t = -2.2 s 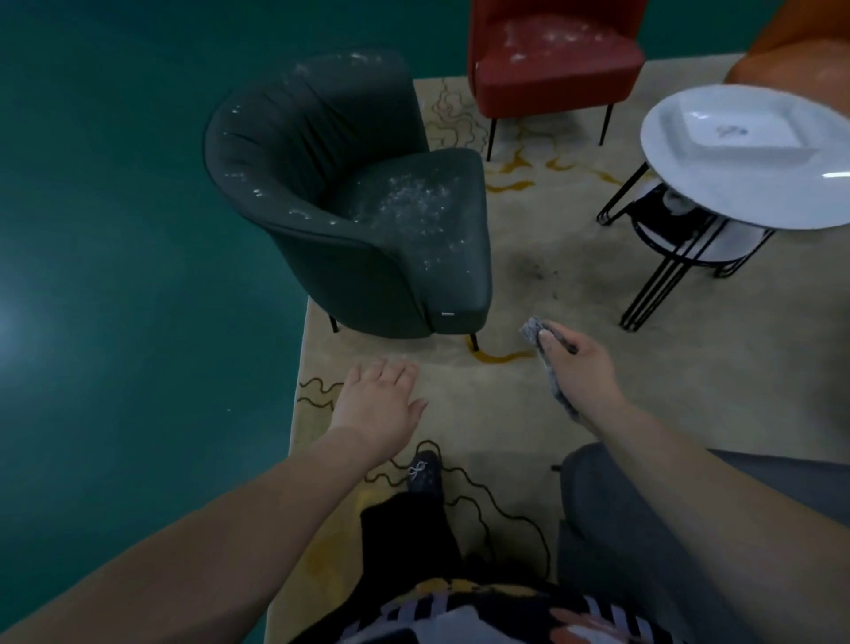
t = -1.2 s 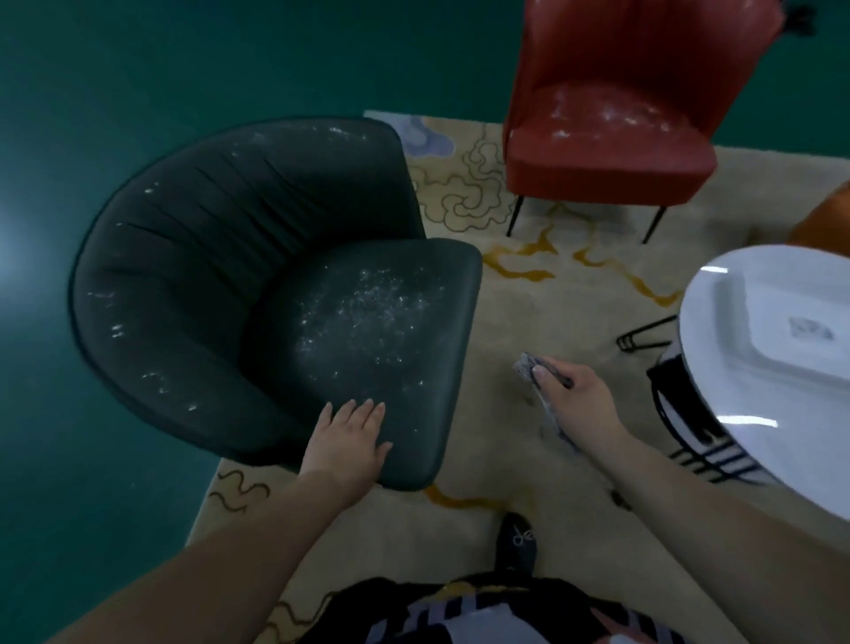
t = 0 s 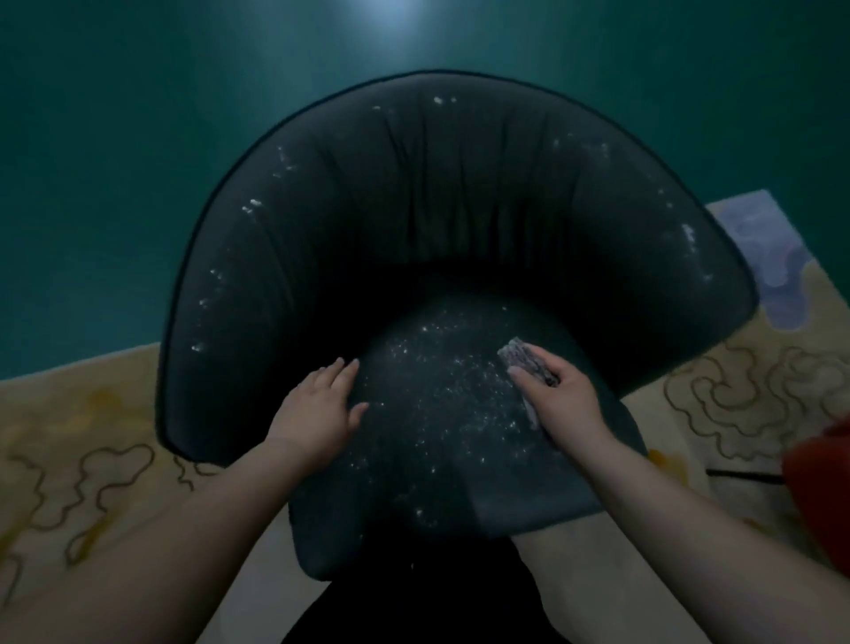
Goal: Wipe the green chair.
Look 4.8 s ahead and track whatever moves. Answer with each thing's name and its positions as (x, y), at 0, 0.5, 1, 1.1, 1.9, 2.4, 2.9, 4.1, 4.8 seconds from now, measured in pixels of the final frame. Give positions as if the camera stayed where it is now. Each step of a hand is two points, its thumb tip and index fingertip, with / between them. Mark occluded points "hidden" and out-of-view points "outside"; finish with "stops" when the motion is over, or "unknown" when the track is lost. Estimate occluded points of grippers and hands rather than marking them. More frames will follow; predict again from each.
small grey cloth: (523, 361) (453, 315) (373, 318) (365, 335) (365, 364) (372, 370) (362, 366) (337, 438) (350, 444)
left hand: (368, 397)/(354, 352) (373, 360)/(362, 333) (347, 392)/(338, 365) (349, 394)/(339, 367) (354, 396)/(336, 374) (349, 419)/(329, 396) (345, 436)/(327, 413) (339, 500)/(314, 478) (340, 522)/(311, 496)
right hand: (510, 368)/(517, 343) (454, 319)/(451, 303) (374, 323)/(372, 309) (374, 342)/(364, 327) (381, 371)/(364, 359) (388, 370)/(367, 359) (378, 368)/(359, 357) (341, 441)/(332, 434) (360, 442)/(344, 436)

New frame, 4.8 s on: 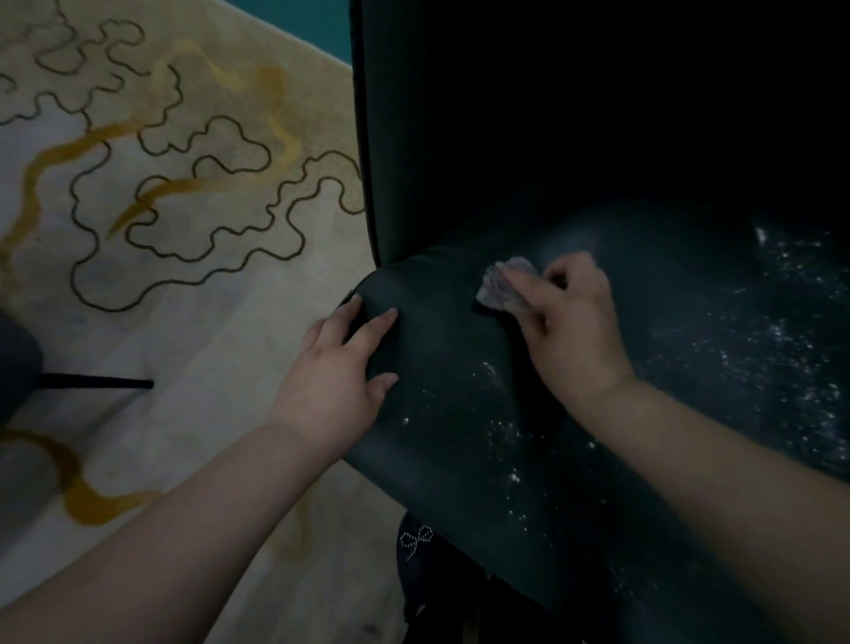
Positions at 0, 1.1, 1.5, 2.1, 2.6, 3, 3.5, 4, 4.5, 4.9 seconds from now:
small grey cloth: (503, 287) (455, 350) (477, 351) (467, 365) (511, 338) (586, 341) (649, 282) (664, 300) (703, 227) (723, 206)
left hand: (393, 373)/(389, 303) (372, 411)/(372, 329) (383, 401)/(377, 322) (417, 386)/(410, 303) (421, 381)/(406, 301) (461, 397)/(447, 317) (530, 339)/(512, 262) (596, 304)/(585, 229) (651, 291)/(635, 208) (681, 283)/(670, 200)
right hand: (519, 300)/(507, 268) (469, 360)/(450, 336) (488, 354)/(472, 337) (479, 377)/(451, 356) (525, 338)/(507, 320) (602, 345)/(577, 330) (665, 301)/(665, 268) (676, 330)/(667, 278) (725, 250)/(712, 206) (738, 240)/(738, 187)

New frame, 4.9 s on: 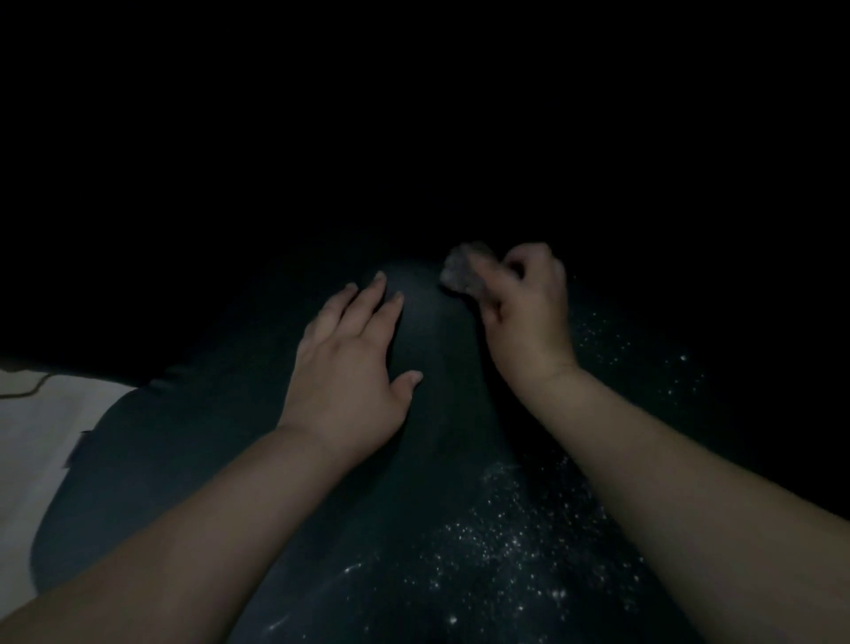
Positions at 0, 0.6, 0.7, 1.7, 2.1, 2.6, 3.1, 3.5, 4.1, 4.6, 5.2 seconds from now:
small grey cloth: (465, 270) (528, 297) (486, 313) (619, 299) (638, 320) (667, 373) (645, 384) (657, 388) (534, 438) (538, 450) (506, 447)
left hand: (422, 367)/(397, 280) (446, 365)/(415, 278) (453, 360)/(423, 276) (477, 353)/(460, 279) (483, 355)/(466, 282) (529, 374)/(520, 299) (530, 375)/(524, 299) (495, 380)/(497, 313) (440, 416)/(444, 345) (419, 449)/(425, 376) (387, 480)/(402, 404)
right hand: (490, 300)/(469, 251) (524, 322)/(511, 292) (504, 346)/(482, 292) (625, 312)/(642, 290) (639, 340)/(654, 317) (659, 389)/(677, 361) (638, 396)/(649, 372) (650, 404)/(660, 373) (539, 469)/(528, 421) (559, 475)/(544, 428) (495, 461)/(505, 450)

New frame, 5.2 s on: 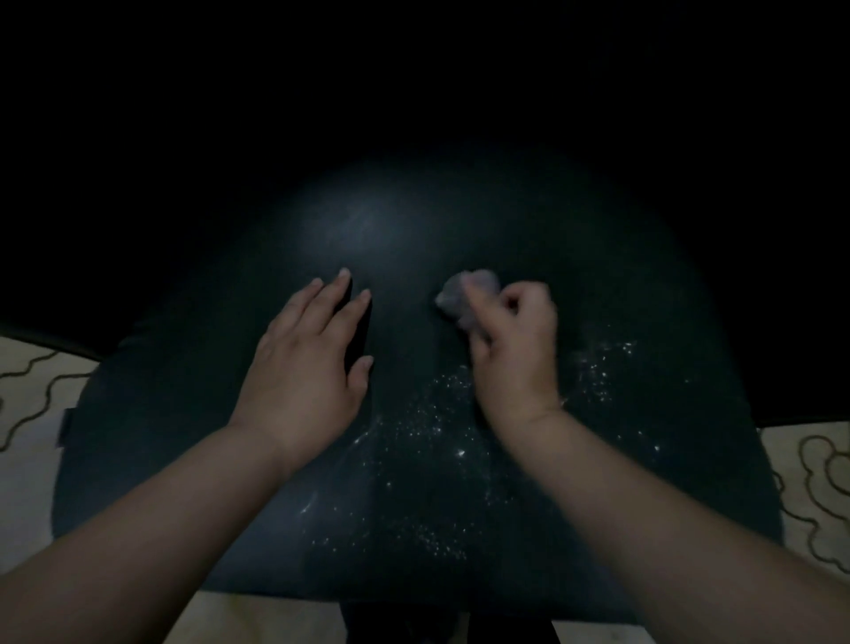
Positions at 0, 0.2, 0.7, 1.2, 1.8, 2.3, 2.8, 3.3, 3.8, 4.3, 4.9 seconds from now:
small grey cloth: (465, 297) (468, 351) (456, 326) (397, 369) (362, 469) (317, 442) (285, 446) (347, 522) (462, 526) (527, 418) (546, 431)
left hand: (369, 354)/(363, 286) (365, 370)/(359, 297) (307, 399)/(300, 331) (276, 454)/(264, 385) (242, 495)/(229, 431) (222, 561)/(188, 490) (227, 567)/(179, 499) (265, 542)/(235, 473) (344, 528)/(311, 455) (409, 505)/(386, 431) (471, 457)/(450, 380)
right hand: (460, 313)/(466, 300) (493, 363)/(461, 329) (477, 344)/(455, 307) (416, 392)/(390, 347) (382, 474)/(344, 450) (342, 447)/(303, 422) (299, 456)/(281, 429) (360, 525)/(332, 512) (465, 530)/(444, 509) (545, 426)/(521, 402) (560, 448)/(541, 420)

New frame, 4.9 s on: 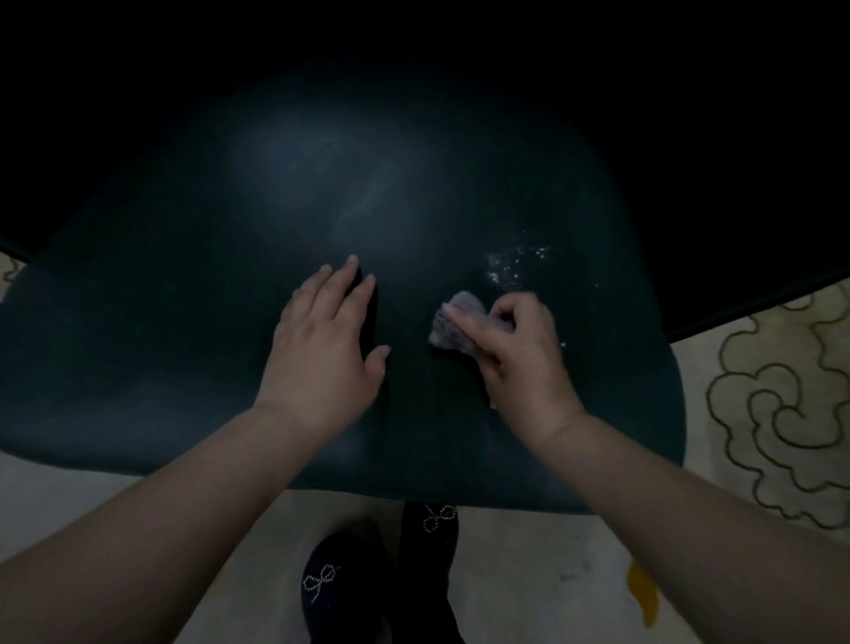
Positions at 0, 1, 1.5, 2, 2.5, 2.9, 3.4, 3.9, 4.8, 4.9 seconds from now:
small grey cloth: (457, 325) (545, 216) (529, 208) (535, 311) (507, 370) (539, 365) (520, 247) (542, 354) hidden hidden
left hand: (383, 347)/(364, 273) (440, 322)/(418, 232) (440, 323)/(418, 234) (440, 323)/(423, 239) (432, 363)/(434, 280) (369, 365)/(371, 289) (325, 371)/(320, 296) (276, 378)/(279, 303) unknown
right hand: (472, 343)/(451, 312) (551, 232)/(544, 195) (531, 223)/(531, 205) (546, 328)/(538, 294) (510, 401)/(523, 348) (534, 398)/(560, 347) (517, 250)/(522, 263) (548, 375)/(546, 335) unknown

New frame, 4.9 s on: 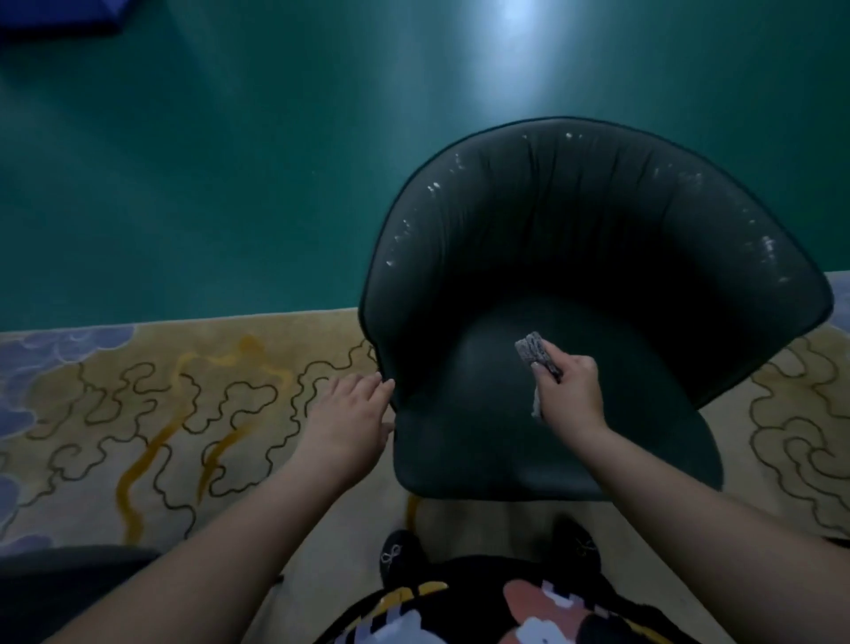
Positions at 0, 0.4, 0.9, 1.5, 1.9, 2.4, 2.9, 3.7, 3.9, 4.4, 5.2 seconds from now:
small grey cloth: (537, 356) (489, 341) (418, 287) (427, 274) (427, 263) (408, 253) (424, 265) (425, 234) (396, 225) (422, 209) (430, 187)
left hand: (396, 414)/(392, 368) (342, 377)/(345, 335) (297, 297)/(309, 262) (335, 240)/(350, 211) (383, 241)/(398, 195) (384, 241)/(404, 192) (384, 240)/(406, 190) (394, 221)/(415, 174) (397, 213)/(418, 167) (401, 207)/(426, 163) (408, 197)/(434, 152)
right hand: (539, 360)/(541, 339) (490, 346)/(494, 329) (411, 288)/(422, 273) (423, 273)/(442, 265) (425, 260)/(446, 251) (403, 261)/(424, 243) (421, 266)/(437, 262) (422, 237)/(438, 225) (392, 237)/(404, 208) (421, 217)/(433, 196) (427, 201)/(438, 170)

